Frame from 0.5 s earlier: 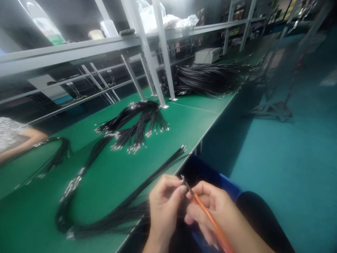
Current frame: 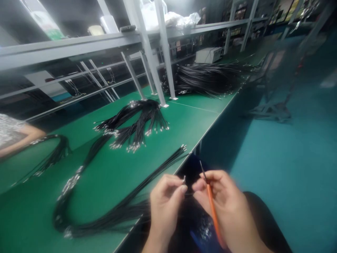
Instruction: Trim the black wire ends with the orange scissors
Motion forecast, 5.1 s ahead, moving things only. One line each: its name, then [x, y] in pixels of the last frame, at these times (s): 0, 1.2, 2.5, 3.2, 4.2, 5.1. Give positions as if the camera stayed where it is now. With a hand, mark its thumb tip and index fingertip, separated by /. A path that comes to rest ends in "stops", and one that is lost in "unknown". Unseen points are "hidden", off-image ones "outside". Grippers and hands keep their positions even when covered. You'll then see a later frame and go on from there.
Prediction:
orange-handled scissors: [211, 200] [211, 188] [210, 203] [214, 192] [220, 185] [212, 181]
black wire with silver tip: [183, 182] [186, 180] [181, 184] [203, 198] hidden hidden
left hand: [185, 186]/[184, 188] [186, 185]/[184, 189] [183, 187]/[180, 189] [202, 199]/[205, 203] [197, 179]/[196, 185] [195, 187]/[198, 190]
right hand: [193, 188]/[201, 179] [194, 173]/[203, 165] [193, 211]/[189, 197] [196, 185]/[199, 175] [206, 176]/[214, 166] [199, 174]/[203, 165]

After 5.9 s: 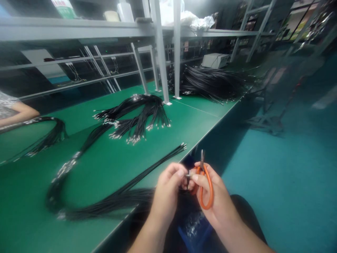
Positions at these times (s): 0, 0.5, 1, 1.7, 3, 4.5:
orange-handled scissors: [204, 182] [203, 177] [203, 178] [196, 180] [197, 180] [203, 201]
left hand: [188, 170]/[188, 176] [190, 180]/[189, 177] [187, 177]/[184, 180] [177, 174]/[184, 168] [184, 178]/[186, 173] [184, 174]/[186, 176]
right hand: [192, 173]/[197, 165] [193, 169]/[198, 162] [191, 168]/[198, 160] [192, 176]/[192, 169] [191, 174]/[195, 168] [181, 186]/[187, 186]

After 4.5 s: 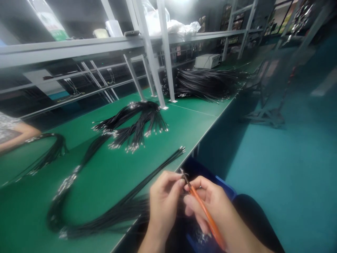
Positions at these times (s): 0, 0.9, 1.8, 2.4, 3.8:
orange-handled scissors: [203, 207] [203, 207] [208, 192] [214, 200] [198, 193]
black wire with silver tip: [183, 176] [183, 176] [190, 181] [182, 177] hidden
left hand: [183, 180]/[184, 182] [182, 180]/[183, 182] [188, 185]/[190, 188] [182, 180]/[183, 183] [153, 174]/[154, 175]
right hand: [179, 193]/[186, 192] [183, 197]/[189, 197] [190, 177]/[199, 169] [199, 210]/[194, 197] [191, 184]/[191, 180]

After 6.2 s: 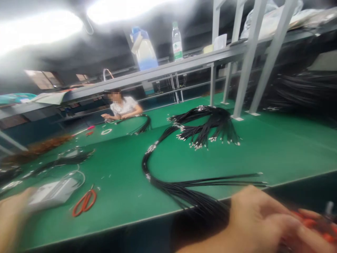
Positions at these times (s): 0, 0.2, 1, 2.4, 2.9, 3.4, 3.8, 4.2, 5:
orange-handled scissors: hidden outside [320, 244] [327, 239] outside outside [334, 232] [330, 236] [328, 237]
black wire with silver tip: hidden [298, 224] [284, 207] [288, 206] [287, 205] [288, 204] [285, 207] [282, 202] [274, 198]
left hand: [304, 227]/[303, 220] [294, 221]/[306, 225] [285, 200]/[282, 206] [289, 217]/[286, 212] [286, 214]/[287, 218] [285, 212]/[277, 216] [283, 210]/[276, 217] [289, 209]/[282, 205] [262, 196]/[276, 196]

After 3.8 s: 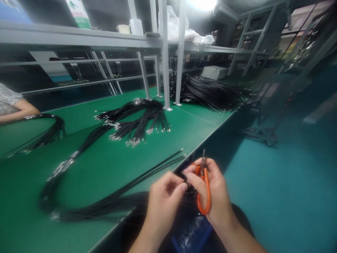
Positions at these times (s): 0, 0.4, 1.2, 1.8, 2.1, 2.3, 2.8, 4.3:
orange-handled scissors: [204, 185] [203, 189] [202, 191] [212, 204] [204, 210] [205, 208] [208, 206] [205, 187]
black wire with silver tip: [186, 181] [184, 178] [180, 177] [180, 174] [182, 175] [185, 177] [187, 177] [189, 179]
left hand: [186, 183]/[183, 191] [187, 182]/[185, 180] [175, 179]/[182, 174] [183, 179]/[180, 179] [183, 179]/[182, 179] [186, 182]/[186, 182] [188, 180]/[187, 180] [190, 182]/[190, 187]
right hand: [188, 171]/[196, 165] [187, 175]/[195, 169] [187, 174]/[195, 170] [192, 191]/[199, 178] [186, 200]/[187, 199] [186, 194]/[187, 195] [192, 191]/[192, 194] [192, 173]/[197, 167]

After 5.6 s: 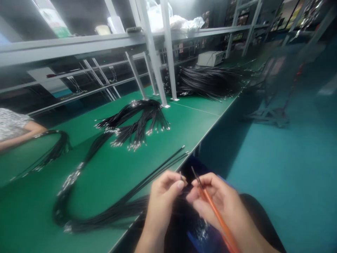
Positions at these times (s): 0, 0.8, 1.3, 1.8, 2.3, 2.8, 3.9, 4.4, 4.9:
orange-handled scissors: [213, 207] [209, 210] [237, 192] [222, 187] [261, 172] [215, 186] [207, 181] [202, 186] [202, 188]
black wire with silver tip: [183, 179] [185, 182] [206, 196] hidden hidden hidden hidden hidden hidden
black wire with silver tip: hidden hidden hidden [174, 162] [178, 167] [193, 175] [190, 180] [185, 179] [185, 179]
left hand: [184, 181]/[183, 182] [186, 184]/[187, 188] [202, 195]/[206, 197] [173, 169]/[172, 168] [176, 168]/[175, 167] [190, 179]/[190, 182] [190, 183]/[190, 188] [185, 178]/[185, 183] [184, 178]/[182, 180]
right hand: [191, 198]/[194, 187] [187, 202]/[191, 199] [213, 175]/[219, 167] [204, 171]/[206, 165] [242, 154]/[244, 148] [198, 174]/[204, 167] [195, 173]/[199, 166] [187, 177]/[192, 170] [187, 179]/[191, 171]

